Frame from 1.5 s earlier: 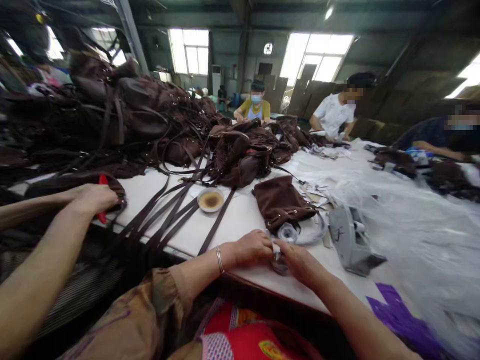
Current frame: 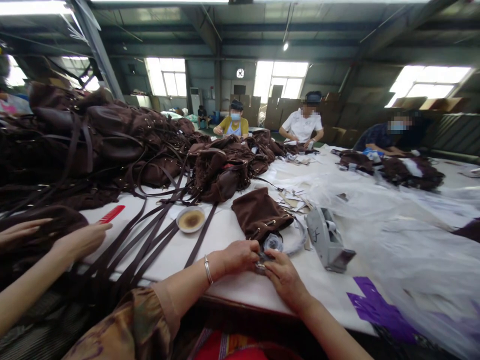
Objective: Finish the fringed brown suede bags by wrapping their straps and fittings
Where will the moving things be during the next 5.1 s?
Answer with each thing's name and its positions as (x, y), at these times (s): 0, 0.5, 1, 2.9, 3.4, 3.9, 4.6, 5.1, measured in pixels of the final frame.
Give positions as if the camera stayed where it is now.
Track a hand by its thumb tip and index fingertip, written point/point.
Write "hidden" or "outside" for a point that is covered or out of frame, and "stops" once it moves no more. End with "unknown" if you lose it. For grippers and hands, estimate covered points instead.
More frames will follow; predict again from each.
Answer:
fringed brown suede bag with wrapped straps: (260, 217) (259, 220) (247, 229) hidden (235, 221) stops
cardboard strip: hidden hidden hidden (286, 198) (295, 251) (285, 255) (298, 249) (305, 216)
left hand: (259, 271)/(254, 266) (260, 274)/(259, 268) (259, 282)/(251, 282) unknown
right hand: (269, 270)/(262, 265) (264, 271)/(262, 277) (275, 251)/(279, 242) (288, 187)/(287, 188) (308, 255)/(311, 259) (289, 259)/(291, 262) (301, 252)/(299, 261) (304, 216)/(302, 218)

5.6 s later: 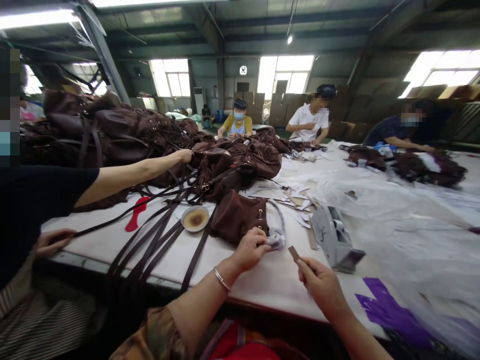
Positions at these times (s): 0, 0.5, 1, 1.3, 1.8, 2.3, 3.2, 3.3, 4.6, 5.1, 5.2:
fringed brown suede bag with wrapped straps: (239, 220) (243, 224) (241, 227) stops
cardboard strip: (297, 259) (279, 245) (281, 271) (281, 278) (278, 285) (278, 287) (283, 282) (283, 282) (278, 263) (276, 269) (279, 269)
left hand: (273, 248)/(271, 251) (268, 234)/(272, 237) (273, 253)/(274, 261) (278, 260)/(275, 259) (279, 270)/(279, 266) (280, 271)/(279, 265) (277, 271)/(274, 270) (278, 271)/(275, 267) (278, 280)/(279, 269) (280, 276)/(277, 274) (279, 278)/(277, 275)
right hand: (297, 262)/(298, 274) (280, 246)/(278, 254) (275, 253)/(274, 257) (280, 255)/(277, 257) (278, 258)/(277, 256) (279, 259)/(276, 256) (281, 275)/(278, 275) (280, 274)/(277, 274) (282, 265)/(277, 260) (279, 262)/(275, 268) (278, 260)/(277, 270)

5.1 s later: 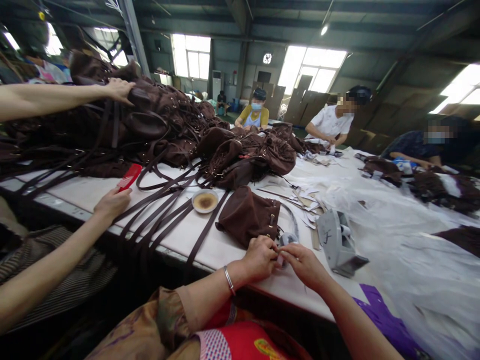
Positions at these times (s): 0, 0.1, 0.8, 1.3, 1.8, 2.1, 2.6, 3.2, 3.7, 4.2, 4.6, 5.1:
right hand: (284, 253)/(279, 258) (283, 251)/(280, 260) (282, 249)/(284, 255) (284, 258)/(281, 264) (284, 256)/(284, 263) (284, 256)/(286, 264) (287, 270)/(279, 256) (322, 272)/(318, 256) (359, 246)/(356, 250) (358, 268)/(356, 272) (298, 267)/(294, 271) (278, 258)/(284, 270)

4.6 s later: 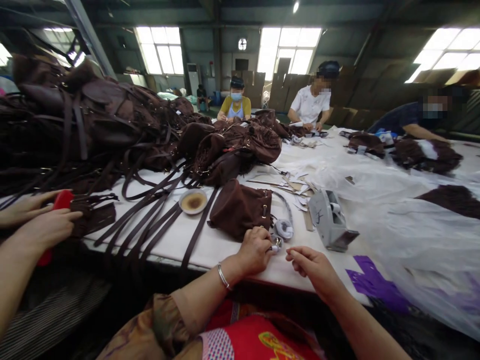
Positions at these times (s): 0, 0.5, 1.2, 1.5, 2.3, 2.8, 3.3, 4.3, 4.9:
fringed brown suede bag with wrapped straps: (241, 209) (241, 209) (240, 210) (238, 209) (235, 208) (234, 209) (236, 212) (251, 214) (273, 206)
left hand: (276, 252)/(272, 251) (275, 252)/(271, 251) (276, 250)/(279, 249) (277, 242)/(276, 242) (274, 226)/(276, 231) (263, 234)/(271, 237) (269, 248)/(266, 245) (299, 263)/(302, 256) (277, 315)/(287, 312)
right hand: (290, 253)/(288, 256) (272, 247)/(278, 257) (275, 243)/(282, 254) (277, 243)/(282, 250) (272, 228)/(274, 234) (269, 234)/(266, 234) (266, 243)/(264, 249) (279, 210)/(277, 205) (282, 242)/(262, 229)

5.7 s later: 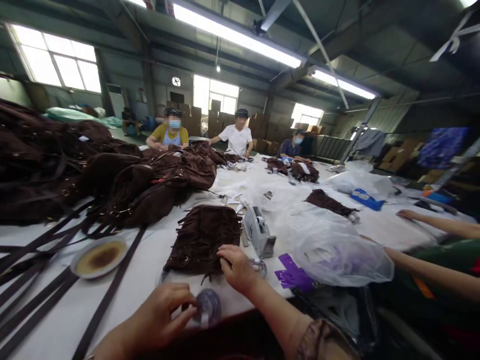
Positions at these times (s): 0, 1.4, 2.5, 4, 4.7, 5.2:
left hand: (194, 303)/(193, 307) (190, 265)/(193, 263) (179, 254)/(181, 257) (192, 270)/(195, 280) (206, 267)/(205, 277) (210, 263)/(206, 279)
right hand: (223, 261)/(215, 256) (215, 259)/(207, 248) (220, 265)/(214, 261) (201, 272)/(199, 275) (207, 281)/(209, 285) (202, 275)/(201, 280)

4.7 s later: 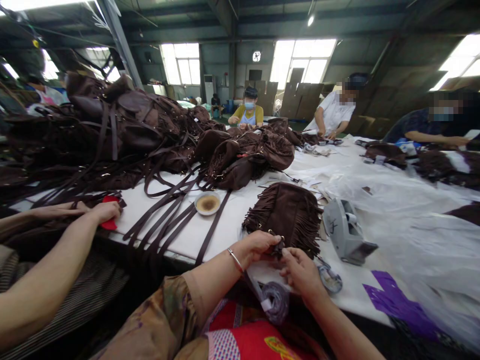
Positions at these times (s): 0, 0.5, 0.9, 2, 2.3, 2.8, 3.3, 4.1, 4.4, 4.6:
left hand: (281, 238)/(281, 246) (288, 236)/(281, 248) (293, 247)/(287, 253) (291, 251)/(289, 256) (293, 251)/(291, 261) (294, 253)/(290, 264) (295, 255)/(294, 263) (292, 252)/(298, 265) (298, 250)/(295, 256) unknown
right hand: (283, 250)/(283, 255) (279, 243)/(277, 246) (275, 250)/(278, 254) (300, 253)/(297, 247) (290, 249)/(284, 230) (291, 256)/(276, 242) (282, 240)/(274, 235) (284, 262)/(283, 276) (327, 272)/(320, 278) (411, 285)/(395, 281)

